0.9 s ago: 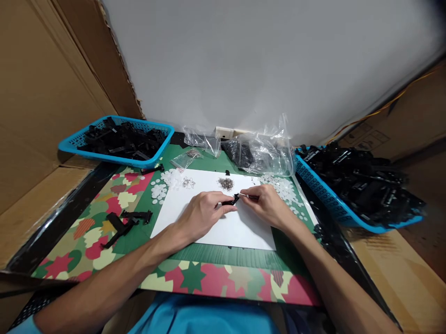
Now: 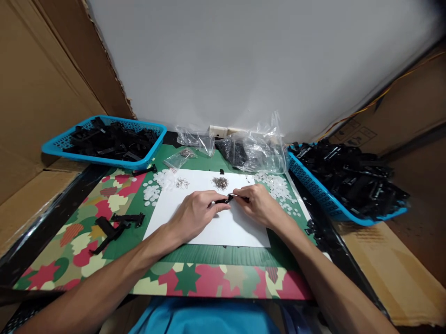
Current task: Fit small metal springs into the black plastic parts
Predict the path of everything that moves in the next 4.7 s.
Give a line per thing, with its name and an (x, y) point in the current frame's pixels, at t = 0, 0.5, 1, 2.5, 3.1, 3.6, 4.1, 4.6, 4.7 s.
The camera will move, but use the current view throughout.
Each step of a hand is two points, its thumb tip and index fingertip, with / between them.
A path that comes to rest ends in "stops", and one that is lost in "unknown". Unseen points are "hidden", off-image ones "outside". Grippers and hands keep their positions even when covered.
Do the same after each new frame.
thin metal pick tool: hidden hidden hidden hidden (244, 180) (243, 179) (243, 179) (245, 178) (252, 172)
right hand: (236, 196)/(243, 208) (241, 183)/(240, 193) (233, 194)/(234, 198) (234, 195)/(231, 196) (240, 180)/(238, 191) (236, 179)/(233, 192) (237, 179)/(233, 193) (240, 177)/(235, 191) (246, 173)/(241, 188)

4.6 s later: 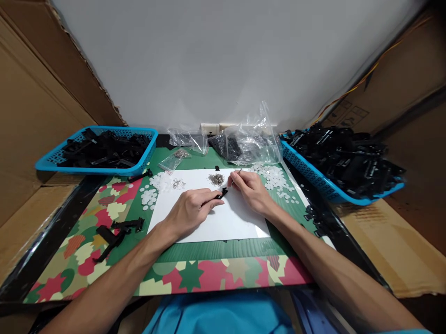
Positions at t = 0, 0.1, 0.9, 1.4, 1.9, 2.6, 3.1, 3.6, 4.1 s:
black plastic part: (220, 194) (220, 193) (269, 141) (332, 131) hidden hidden hidden hidden hidden
black plastic part: hidden hidden hidden hidden hidden hidden (115, 123) (199, 165) (195, 176)
thin metal pick tool: (238, 173) (244, 165) hidden hidden hidden hidden hidden hidden hidden
left hand: (221, 200)/(225, 197) (220, 198)/(224, 191) (210, 188)/(218, 176) (210, 195)/(224, 189) (191, 174)/(202, 169) (134, 151)/(139, 146) (127, 126)/(123, 119) (201, 161)/(203, 150) (199, 176)/(193, 163)
right hand: (233, 172)/(231, 187) (239, 167)/(235, 182) (279, 148)/(279, 146) (346, 128)/(359, 129) (384, 112)/(360, 109) (244, 187)/(227, 187) (241, 179)/(235, 180) (219, 185)/(217, 189) (220, 185)/(218, 190)

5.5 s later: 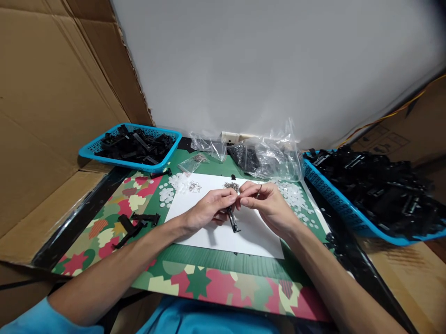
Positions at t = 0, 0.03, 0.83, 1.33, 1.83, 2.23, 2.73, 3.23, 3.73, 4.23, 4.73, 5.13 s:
black plastic part: (232, 218) (232, 218) (231, 218) (236, 219) (236, 218) (236, 218) (240, 217) (236, 200) (237, 198) (236, 200) (230, 204) (229, 205)
thin metal pick tool: (259, 190) (259, 190) (259, 192) (258, 192) (253, 193) hidden hidden hidden hidden (246, 186) (245, 185) (242, 188)
left hand: (239, 193)/(234, 207) (240, 194)/(235, 207) (238, 192)/(232, 208) (227, 181)/(245, 211) (226, 181)/(250, 210) (229, 182)/(247, 215) (232, 186)/(245, 211) (232, 186)/(240, 186) (239, 201)/(237, 192) (230, 205)/(230, 202) (231, 206)/(229, 209) (231, 207)/(229, 209)
right hand: (239, 202)/(241, 199) (239, 202)/(241, 199) (238, 201)/(237, 200) (234, 203)/(234, 202) (234, 203)/(236, 205) (233, 205)/(235, 209) (236, 205)/(232, 209) (236, 203)/(237, 196) (246, 200)/(242, 201) (248, 189)/(241, 199) (236, 188)/(235, 201) (235, 191)/(234, 203)

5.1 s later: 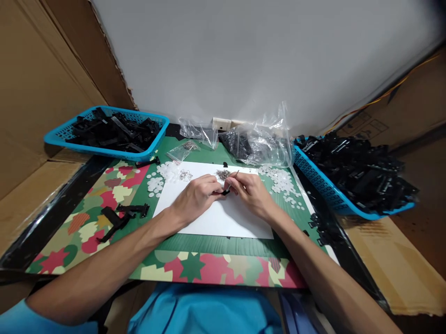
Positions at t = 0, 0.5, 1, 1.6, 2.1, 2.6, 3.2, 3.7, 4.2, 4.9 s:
black plastic part: (221, 192) (218, 189) (251, 212) (242, 220) (237, 217) (235, 214) (203, 187) (210, 198) stops
small metal spring: hidden hidden hidden hidden hidden hidden (221, 164) (221, 175) stops
left hand: (224, 194)/(222, 195) (219, 188)/(220, 191) (241, 216)/(248, 211) (240, 223)/(244, 218) (238, 220)/(244, 213) (237, 217)/(242, 210) (207, 173)/(210, 180) (221, 172)/(220, 187) (222, 171)/(218, 183) (220, 171)/(218, 182)
right hand: (227, 178)/(226, 189) (225, 179)/(224, 189) (224, 151)/(226, 169) (189, 165)/(189, 168) (196, 166)/(194, 167) (200, 168)/(197, 170) (222, 165)/(227, 159) (222, 177)/(224, 174) (224, 173)/(224, 175) (223, 177)/(224, 180)

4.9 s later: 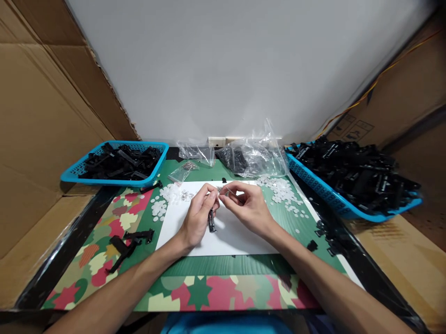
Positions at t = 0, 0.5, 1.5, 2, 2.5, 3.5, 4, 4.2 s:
black plastic part: (211, 217) (211, 220) (203, 210) (207, 210) (207, 215) (211, 219) stops
left hand: (216, 191)/(216, 200) (219, 191)/(222, 200) (208, 183)/(208, 198) (211, 185)/(212, 201) (217, 190)/(215, 205) (221, 197)/(221, 205) stops
right hand: (220, 196)/(221, 198) (220, 195)/(223, 197) (231, 201)/(232, 203) (230, 204)/(231, 208) (231, 206)/(232, 208) (231, 202)/(229, 204) (232, 207)/(231, 210) (230, 200)/(230, 203)

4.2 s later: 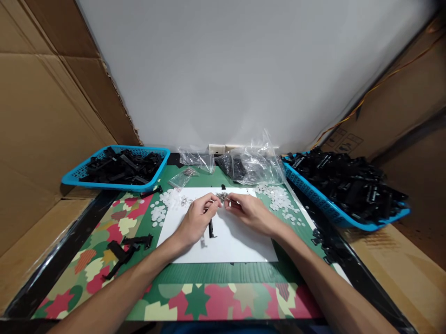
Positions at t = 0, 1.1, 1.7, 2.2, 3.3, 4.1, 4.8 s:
black plastic part: (211, 225) (210, 229) (209, 223) (212, 226) (215, 207) (222, 204) (220, 207)
left hand: (220, 201)/(222, 207) (224, 203)/(225, 207) (221, 197)/(217, 211) (222, 201)/(220, 215) (211, 196)/(214, 202) (220, 211)/(228, 203) (222, 211)/(227, 208)
right hand: (229, 207)/(230, 210) (222, 202)/(222, 204) (224, 202)/(223, 198) (224, 203)/(221, 201) (224, 201)/(224, 204) (232, 196)/(233, 200) (231, 198)/(233, 204)

